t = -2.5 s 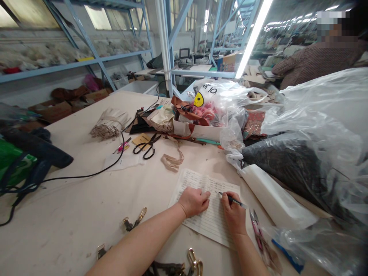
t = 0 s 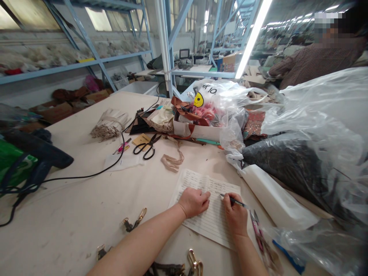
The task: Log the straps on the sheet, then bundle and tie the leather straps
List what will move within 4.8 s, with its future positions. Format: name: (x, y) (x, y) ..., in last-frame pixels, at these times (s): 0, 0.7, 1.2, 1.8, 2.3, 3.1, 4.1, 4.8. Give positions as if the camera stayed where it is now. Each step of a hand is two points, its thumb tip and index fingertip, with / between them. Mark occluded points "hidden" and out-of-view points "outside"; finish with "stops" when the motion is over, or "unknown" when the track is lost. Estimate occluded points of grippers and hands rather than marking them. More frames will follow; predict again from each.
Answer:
black pen: (234, 201) (234, 201) (235, 200) (236, 200) (236, 201) (239, 202) (240, 202) (250, 201)
left hand: (207, 201)/(207, 196) (208, 201)/(208, 196) (208, 201)/(208, 196) (208, 201)/(208, 196) (208, 201)/(208, 196) (208, 201)/(208, 196) (208, 201)/(208, 196) (210, 208)/(211, 193)
right hand: (227, 195)/(226, 197) (227, 195)/(227, 197) (227, 195)/(227, 198) (229, 195)/(228, 198) (229, 195)/(229, 198) (232, 197)/(231, 199) (233, 197)/(232, 199) (242, 197)/(241, 199)

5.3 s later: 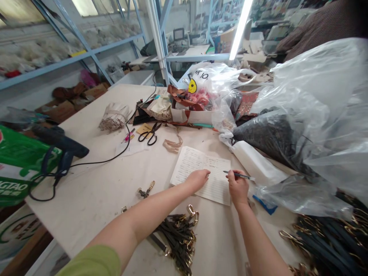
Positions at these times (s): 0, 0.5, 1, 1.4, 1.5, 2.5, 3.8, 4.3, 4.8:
black pen: (238, 175) (232, 172) (231, 172) (231, 173) (232, 172) (223, 176) (234, 166) stops
small bunch of olive leather straps with gold clasps: (170, 232) (170, 232) (170, 232) (170, 232) (170, 232) (170, 232) (170, 232) (165, 222) (161, 225)
left hand: (208, 178)/(210, 174) (208, 176)/(209, 173) (208, 173)/(209, 171) (208, 174)/(210, 171) (208, 174)/(210, 171) (214, 177)/(214, 175) (172, 173)/(176, 175) (138, 263)/(156, 236) (166, 270)/(177, 257)
right hand: (230, 172)/(231, 172) (225, 166)/(226, 168) (223, 166)/(224, 168) (223, 166)/(223, 168) (223, 166)/(223, 168) (223, 169)/(222, 173) (213, 193)/(210, 192) outside/(207, 265) outside

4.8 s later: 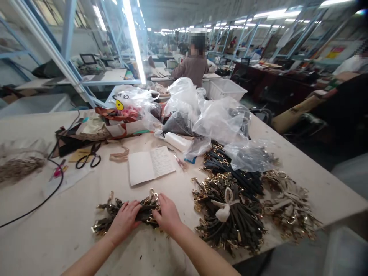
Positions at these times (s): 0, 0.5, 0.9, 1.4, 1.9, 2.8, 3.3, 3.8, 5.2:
small bunch of olive leather straps with gold clasps: (131, 213) (133, 219) (133, 219) (133, 219) (133, 219) (133, 219) (134, 221) (123, 220) (190, 240)
large bundle of olive leather straps with gold clasps: (228, 214) (233, 212) (234, 219) (236, 237) (231, 236) (223, 217) stops
beige fabric tie strip: (226, 207) (226, 207) (223, 205) (233, 218) (216, 209) (195, 230) (171, 227) stops
left hand: (139, 218)/(144, 207) (234, 206)/(233, 203) (247, 217)/(245, 222) (273, 230)/(266, 238) (249, 237)/(234, 222) (186, 238)/(182, 231) (130, 224)/(135, 209) (122, 223)/(122, 220) (207, 246)/(203, 236)
right hand: (156, 212)/(157, 197) (250, 209)/(251, 199) (261, 219)/(257, 208) (262, 233)/(256, 220) (250, 223)/(246, 226) (266, 210)/(266, 209) unknown

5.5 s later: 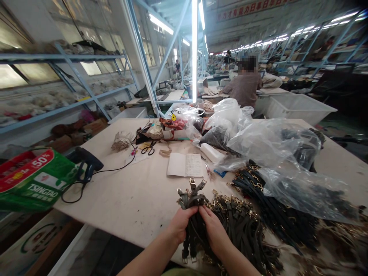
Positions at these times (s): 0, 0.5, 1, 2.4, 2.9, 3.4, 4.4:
small bunch of olive leather straps with gold clasps: (194, 212) (196, 215) (197, 219) (215, 233) (232, 220) (245, 231) (245, 228)
left hand: (199, 207)/(200, 207) (203, 220)/(204, 211) (203, 217)/(207, 210) (226, 264)/(233, 257) (227, 220)/(229, 212) (246, 248)/(234, 216) (254, 252)/(237, 220)
right hand: (199, 207)/(194, 204) (195, 200)/(195, 196) (197, 209)/(195, 207) (214, 226)/(205, 223) (229, 204)/(224, 204) (247, 209)/(243, 206) (242, 220)/(252, 209)

